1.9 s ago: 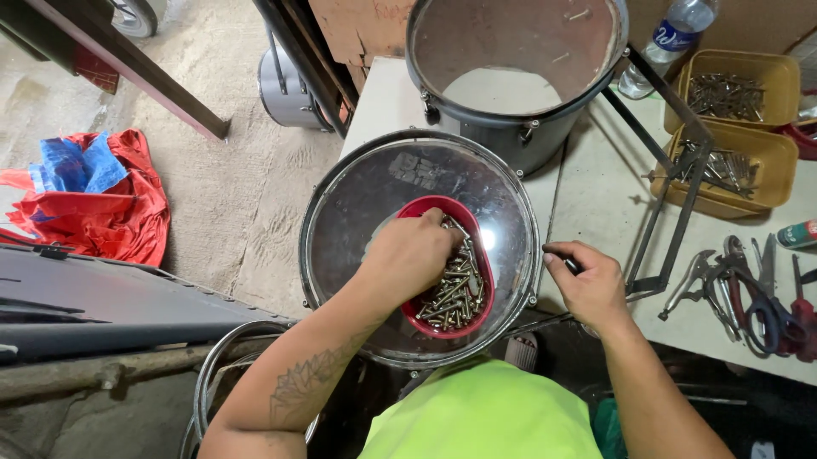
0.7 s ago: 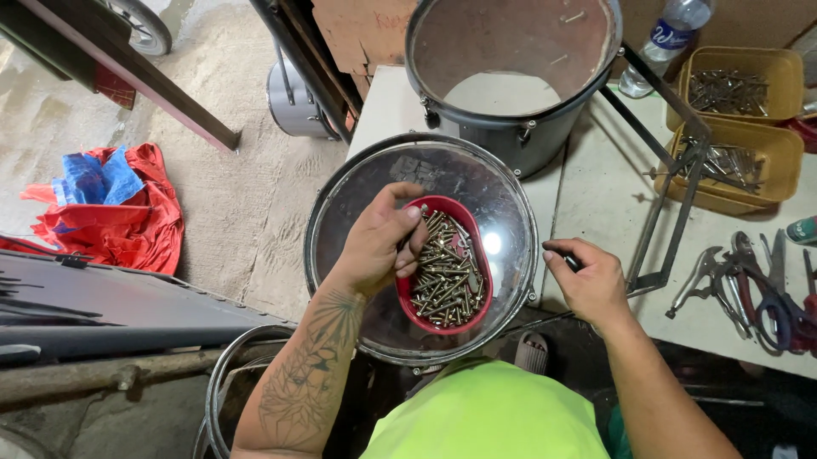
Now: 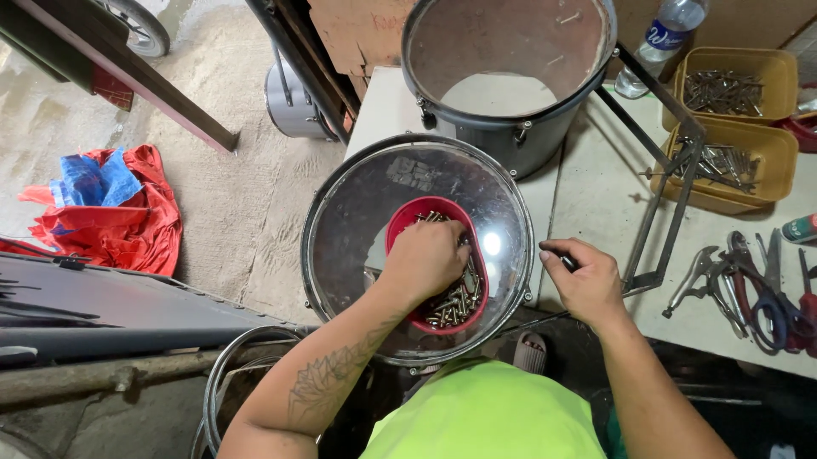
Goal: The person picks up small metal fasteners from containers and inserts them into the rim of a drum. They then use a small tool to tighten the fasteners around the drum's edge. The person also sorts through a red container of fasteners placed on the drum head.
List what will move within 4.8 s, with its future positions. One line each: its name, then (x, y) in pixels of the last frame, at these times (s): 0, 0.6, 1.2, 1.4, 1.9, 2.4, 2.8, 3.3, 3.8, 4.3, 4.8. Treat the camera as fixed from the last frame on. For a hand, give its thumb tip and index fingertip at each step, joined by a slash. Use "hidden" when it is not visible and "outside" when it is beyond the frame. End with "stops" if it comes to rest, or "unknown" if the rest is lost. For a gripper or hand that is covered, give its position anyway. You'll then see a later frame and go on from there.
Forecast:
handful of metal bolts: hidden hidden (408, 242) (402, 250) (400, 238) (399, 226) (402, 230) (405, 236) (409, 241) hidden hidden
left hand: (465, 253)/(459, 244) (474, 263)/(462, 261) (405, 221)/(410, 214) (414, 217)/(419, 218) (443, 235)/(453, 235) (403, 206)/(409, 211) (446, 244)/(449, 246) (447, 239)/(438, 243) (421, 221)/(424, 235) (464, 255)/(460, 254) (468, 275)/(461, 260)

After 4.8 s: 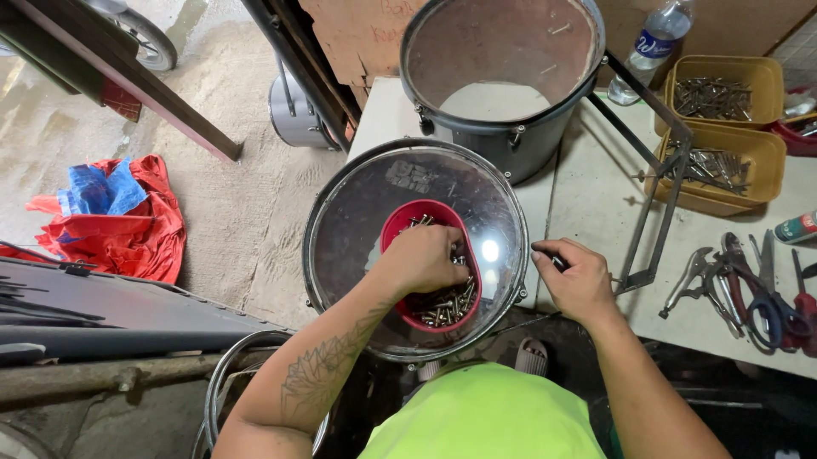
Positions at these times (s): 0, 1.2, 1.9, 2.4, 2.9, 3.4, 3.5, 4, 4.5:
handful of metal bolts: hidden hidden (446, 252) (388, 235) (373, 217) (374, 217) (371, 217) (358, 208) hidden
small dark drum key: (557, 260) (556, 259) (556, 259) (555, 258) (556, 257) (434, 261) (427, 254) (423, 241) hidden
left hand: (464, 272)/(458, 257) (465, 283)/(458, 272) (457, 278)/(458, 269) (382, 205)/(389, 215) (366, 182)/(374, 208) (358, 172)/(370, 200) (347, 168)/(361, 193) (336, 177)/(358, 188) (364, 190)/(364, 206)
right hand: (538, 252)/(533, 246) (537, 253)/(533, 246) (538, 252)/(533, 247) (536, 253)/(532, 247) (539, 251)/(534, 246) (409, 263)/(401, 252) (400, 257)/(396, 251) (385, 247)/(395, 245) (409, 277)/(420, 275)

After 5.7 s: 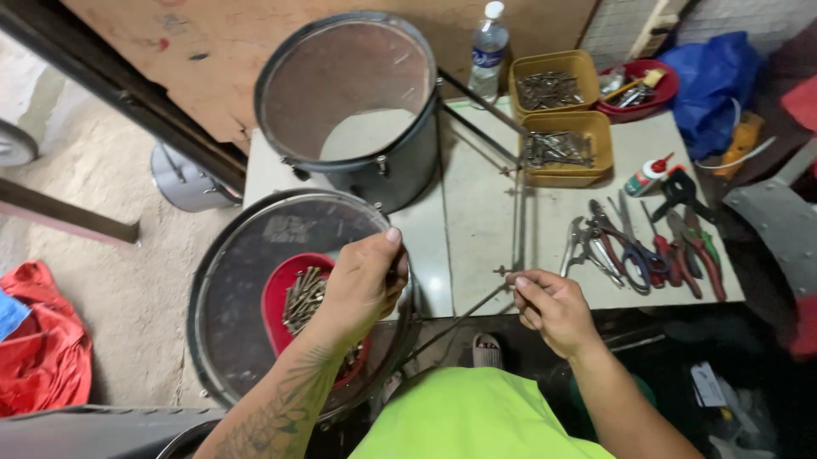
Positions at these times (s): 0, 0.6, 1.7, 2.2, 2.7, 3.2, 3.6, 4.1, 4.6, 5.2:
red oval container of bolts: (313, 319) (313, 319) (313, 319) (313, 319) (313, 319) (313, 319) (318, 313) (325, 308) (327, 304) (335, 306)
small dark drum key: (521, 288) (604, 325) (652, 327) (692, 395) (654, 355) (499, 333) (450, 298) (389, 255) (402, 284) (409, 287)
left hand: (393, 228)/(403, 276) (618, 220)/(592, 260) (612, 147)/(624, 181) (571, 115)/(571, 133) (574, 104)/(560, 108) (282, 261)/(276, 253) (262, 305)/(259, 298) (314, 360)/(321, 355) (341, 350)/(335, 318) (332, 313)/(339, 297)
right hand: (519, 281)/(509, 279) (594, 305)/(585, 295) (648, 309)/(635, 299) (699, 374)/(686, 364) (653, 333)/(641, 322) (467, 346)/(474, 349) (371, 340)/(392, 359) (367, 267)/(364, 246) (378, 300)/(375, 282) (384, 298)/(378, 280)

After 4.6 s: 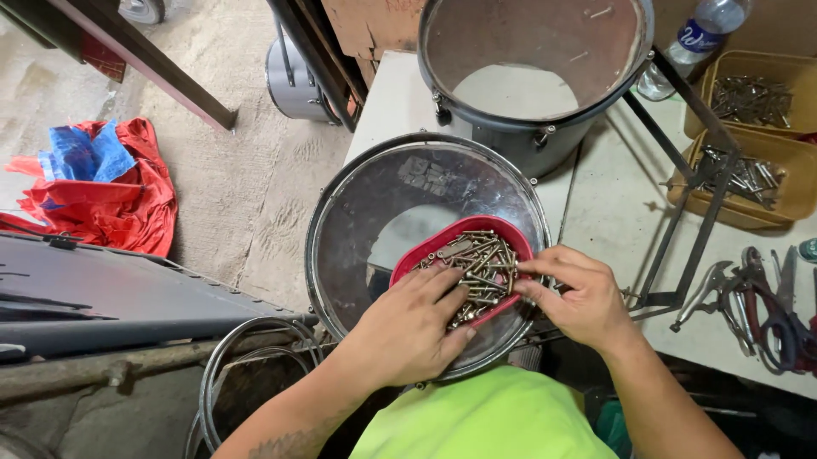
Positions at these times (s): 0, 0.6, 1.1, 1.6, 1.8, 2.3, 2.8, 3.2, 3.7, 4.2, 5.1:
small dark drum key: (549, 282) (554, 287) (552, 288) (553, 288) (553, 288) (554, 290) (554, 289) (554, 290) (545, 319) (551, 326) (547, 331)
left hand: (474, 330)/(466, 291) (469, 286)/(475, 271) (456, 277)/(467, 264) (456, 272)/(470, 236) (425, 256)/(436, 228) (449, 277)/(480, 268) (462, 269)/(493, 256) (440, 276)/(457, 272) (440, 257)/(439, 245) (464, 275)/(472, 276) (495, 272)/(506, 258)
right hand: (516, 288)/(517, 267) (519, 287)/(519, 266) (522, 285)/(520, 265) (522, 284)/(520, 265) (521, 283)/(520, 264) (521, 285)/(521, 264) (522, 285)/(522, 265) (522, 283)/(520, 265) (516, 317)/(514, 295) (530, 314)/(515, 301) (530, 317)/(515, 301)

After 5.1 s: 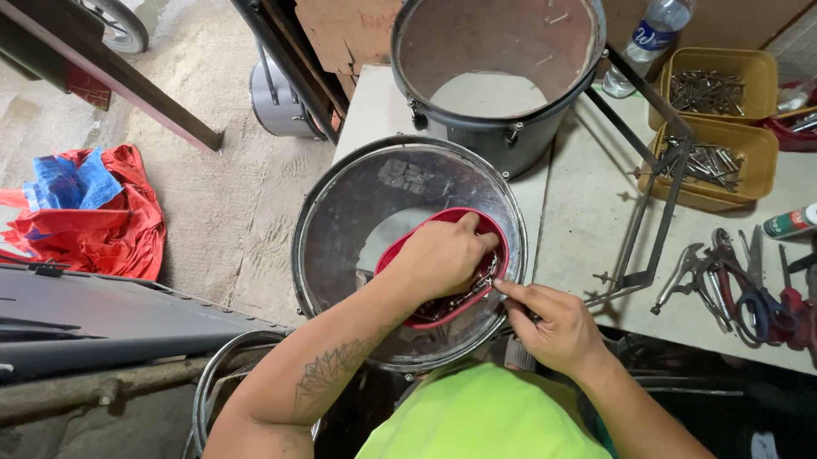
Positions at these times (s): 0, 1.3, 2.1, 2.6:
small dark drum key: (526, 312) (564, 291) (567, 284) (569, 279)
silver bolt: hidden (523, 271) (706, 199) (542, 264)
left hand: (475, 262)/(485, 248) (522, 282)/(521, 260) (390, 286)/(381, 266) (410, 297)/(398, 248)
right hand: (510, 301)/(494, 287) (528, 286)/(524, 279) (698, 209)/(703, 210) (534, 273)/(533, 265)

